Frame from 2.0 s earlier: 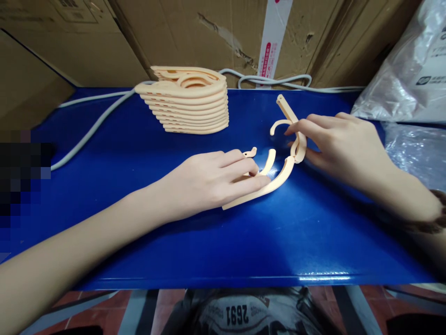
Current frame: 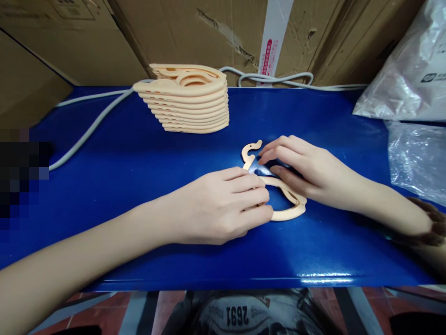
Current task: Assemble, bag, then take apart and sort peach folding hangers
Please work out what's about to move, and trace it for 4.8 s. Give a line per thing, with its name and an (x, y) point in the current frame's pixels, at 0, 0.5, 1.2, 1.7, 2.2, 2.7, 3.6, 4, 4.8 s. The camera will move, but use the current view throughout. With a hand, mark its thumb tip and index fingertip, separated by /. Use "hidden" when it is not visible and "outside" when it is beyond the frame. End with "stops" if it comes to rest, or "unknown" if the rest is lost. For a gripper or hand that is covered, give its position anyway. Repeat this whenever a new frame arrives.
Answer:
peach folding hanger: (277, 197) (277, 205) (265, 207) (252, 194) (247, 191) (237, 175) (246, 170) stops
small curved peach hanger clip: (247, 157) (245, 159) (264, 163) (302, 187) (306, 182) (297, 167) (283, 155) (278, 166) (291, 168)
left hand: (260, 213)/(262, 211) (247, 219)/(260, 218) (247, 202)/(249, 210) (249, 172)/(237, 161) (243, 178)/(244, 164) (229, 162)/(229, 162) (248, 181)/(257, 167) (249, 180)/(247, 174) (246, 178)/(257, 158)
right hand: (274, 168)/(259, 167) (267, 177)/(246, 169) (273, 173)/(260, 169) (280, 170)/(287, 172) (287, 167)/(292, 162) (297, 170)/(292, 167) (293, 158)/(279, 154) (287, 167)/(280, 164) (284, 172)/(283, 168)

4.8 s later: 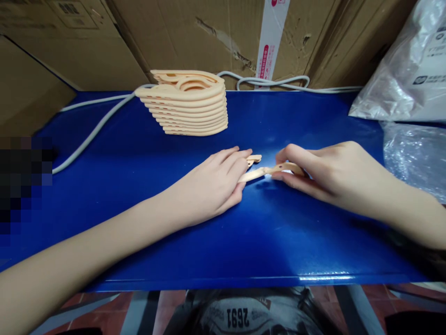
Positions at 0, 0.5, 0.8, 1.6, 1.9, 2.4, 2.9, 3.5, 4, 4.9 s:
peach folding hanger: (246, 171) (247, 169) (249, 167) (254, 171) (254, 169) (254, 174) (259, 172) (255, 169) stops
small curved peach hanger clip: (287, 168) (275, 174) (277, 172) (286, 167) (286, 163) (289, 168) stops
left hand: (245, 179)/(255, 159) (248, 177)/(253, 161) (251, 179)/(254, 164) (257, 184)/(251, 183) (258, 183)/(252, 184) (260, 186)/(253, 182) (261, 188)/(260, 195) (258, 182)/(261, 184) (259, 186)/(263, 186) (259, 182)/(261, 180)
right hand: (280, 172)/(280, 169) (271, 182)/(276, 181) (273, 174)/(284, 182) (274, 177)/(283, 175) (274, 178)/(284, 172) (281, 185)/(286, 176) (283, 182)/(292, 178) (273, 168)/(291, 175) (270, 173)/(287, 179) (271, 171)/(289, 178)

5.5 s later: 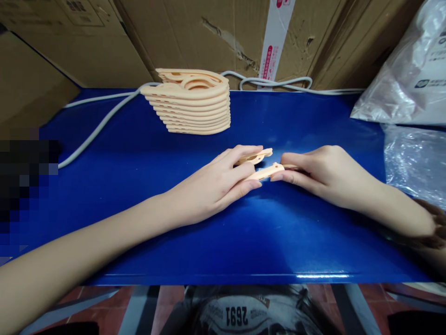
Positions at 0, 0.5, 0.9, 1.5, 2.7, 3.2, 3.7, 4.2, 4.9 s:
peach folding hanger: (256, 169) (256, 170) (256, 170) (257, 173) (256, 172) (255, 173) (255, 173) (255, 174) (249, 183)
small curved peach hanger clip: (290, 167) (290, 170) (293, 172) (294, 176) (292, 174) (290, 176) (287, 176) (286, 180) (282, 196)
left hand: (260, 184)/(257, 184) (259, 183)/(256, 185) (259, 184)/(260, 182) (259, 186)/(266, 180) (258, 185)/(264, 180) (257, 187)/(263, 180) (256, 185)/(262, 180) (256, 185)/(263, 177) (256, 180)/(248, 186)
right hand: (275, 173)/(291, 179) (278, 175)/(294, 177) (276, 178)/(295, 181) (274, 181)/(297, 183) (275, 177)/(300, 181) (272, 179)/(298, 184) (271, 182)/(292, 185) (270, 182)/(289, 186) (266, 203)/(284, 200)

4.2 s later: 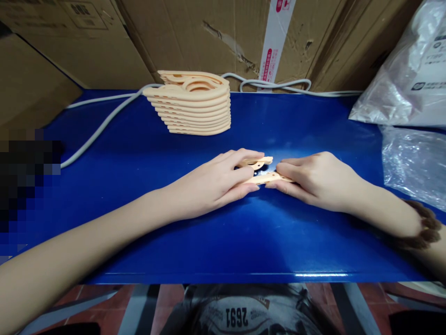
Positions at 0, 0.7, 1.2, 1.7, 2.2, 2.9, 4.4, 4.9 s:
peach folding hanger: (255, 174) (249, 183) (255, 174) (254, 172) (255, 171) (256, 172) (257, 175) (257, 176)
small curved peach hanger clip: (285, 180) (281, 196) (288, 178) (288, 173) (289, 172) (288, 171) (285, 179) (285, 180)
left hand: (255, 185)/(263, 177) (255, 180)/(248, 186) (259, 187)/(254, 192) (259, 185)/(252, 188) (259, 184)/(255, 186) stops
right hand: (269, 182)/(288, 186) (266, 203)/(283, 200) (272, 182)/(291, 188) (266, 177)/(295, 182) (264, 178)/(299, 181) (266, 177)/(293, 185) (271, 186)/(289, 189) (268, 183)/(288, 185)

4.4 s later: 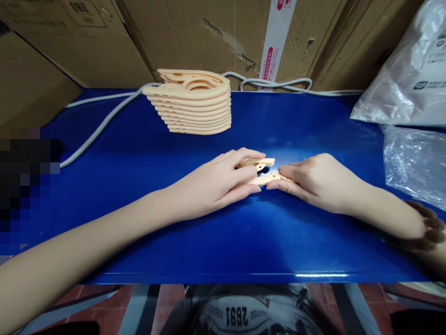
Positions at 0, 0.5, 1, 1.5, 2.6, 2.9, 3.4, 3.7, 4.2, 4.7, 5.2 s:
right hand: (272, 186)/(290, 188) (269, 182)/(289, 185) (268, 185)/(286, 185) (268, 185)/(286, 186) (267, 184)/(293, 190) (264, 189)/(291, 191) (263, 185)/(292, 189) (263, 183)/(293, 189) (266, 181)/(291, 189) stops

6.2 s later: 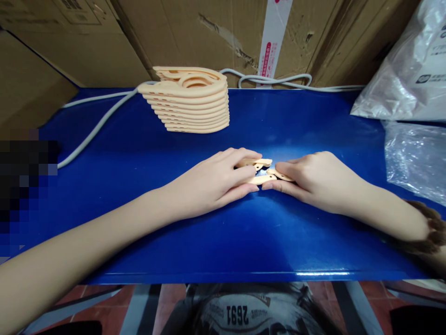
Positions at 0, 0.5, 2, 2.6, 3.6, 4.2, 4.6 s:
small curved peach hanger clip: (282, 176) (281, 176) (284, 170) (283, 181) (287, 167) stops
left hand: (256, 187)/(253, 186) (255, 186)/(255, 184) (257, 184)/(256, 180) (256, 185)/(255, 184) (259, 184)/(261, 175) (258, 183)/(257, 178) (258, 184)/(260, 174)
right hand: (263, 180)/(288, 186) (263, 181)/(289, 186) (267, 175)/(290, 180) (265, 180)/(284, 190) (265, 176)/(268, 178) (265, 175)/(274, 185) (267, 174)/(272, 184)

